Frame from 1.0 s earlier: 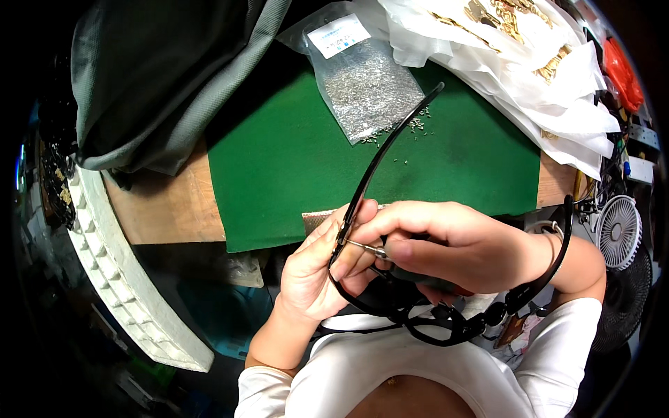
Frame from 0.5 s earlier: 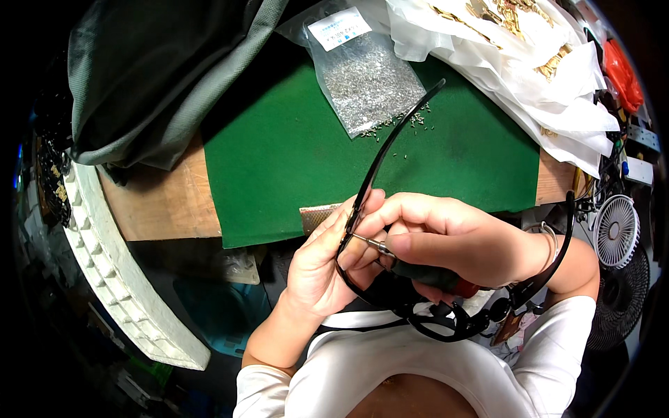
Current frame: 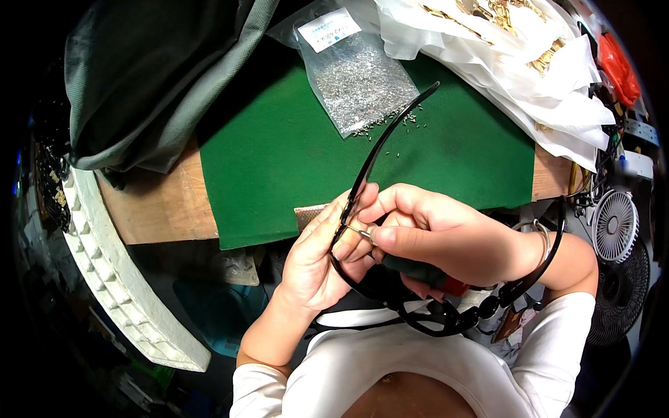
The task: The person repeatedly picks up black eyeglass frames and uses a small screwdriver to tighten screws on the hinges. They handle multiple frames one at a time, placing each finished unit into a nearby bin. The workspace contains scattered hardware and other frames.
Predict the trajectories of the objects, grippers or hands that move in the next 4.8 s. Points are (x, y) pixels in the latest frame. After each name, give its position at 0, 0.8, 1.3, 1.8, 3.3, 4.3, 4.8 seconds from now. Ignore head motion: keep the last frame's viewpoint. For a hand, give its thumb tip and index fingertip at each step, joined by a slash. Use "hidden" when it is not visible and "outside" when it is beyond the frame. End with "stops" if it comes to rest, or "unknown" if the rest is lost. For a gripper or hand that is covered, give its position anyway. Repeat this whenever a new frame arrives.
black eyeglass frame: (397, 306) (185, 234) (175, 231) stops
black eyeglass frame: hidden hidden (68, 91) hidden (338, 228) (306, 274) (391, 313)
small green and red electric screwdriver: (416, 269) (418, 176) (416, 171) (508, 77) (438, 184) (440, 163) (431, 160)
gold temple ornament: hidden hidden hidden hidden (371, 251) (205, 285) (300, 251)
left hand: (331, 206)/(370, 185) (142, 226)/(126, 222) (62, 82)/(62, 101) unknown
right hand: (382, 237)/(374, 235) (403, 178)/(398, 161) (395, 177)/(391, 154) (474, 69)/(478, 66) (375, 246)/(389, 187) (425, 181)/(407, 149) (417, 183)/(400, 150)

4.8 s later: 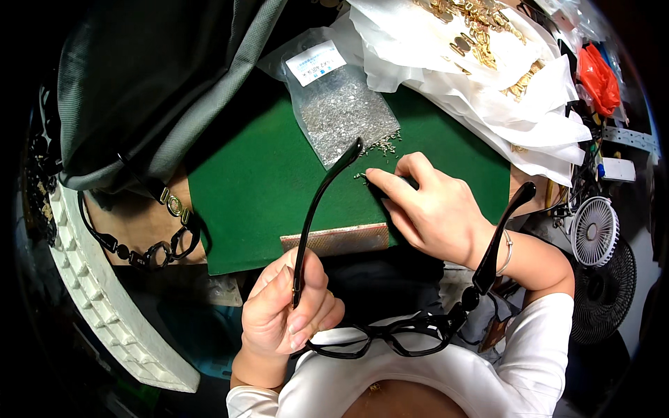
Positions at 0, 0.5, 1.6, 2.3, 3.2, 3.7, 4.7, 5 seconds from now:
black eyeglass frame: (378, 331) (374, 328) (376, 334) (369, 331) (367, 319) (370, 311) (370, 309) (378, 312)
small green and red electric screwdriver: (410, 186) (401, 191) (402, 296) (418, 238) (392, 193) (400, 203) (386, 222) (385, 279)
gold temple ornament: (292, 278) (293, 283) (316, 275) (289, 285) (285, 240) (287, 250) (300, 235) (309, 252)
left hand: (275, 266)/(314, 271) (279, 260)/(325, 229) (303, 247)/(346, 227) (284, 246)/(327, 232) (286, 232)/(318, 198) (276, 238)/(309, 204) (290, 232)/(321, 201) (291, 238)/(331, 214)
right hand: (397, 208)/(381, 177) (397, 207)/(371, 177) (367, 275)/(352, 268) (400, 242)/(383, 223) (393, 206)/(371, 180) (391, 210)/(380, 187) (380, 229)/(357, 213) (358, 266)/(339, 268)

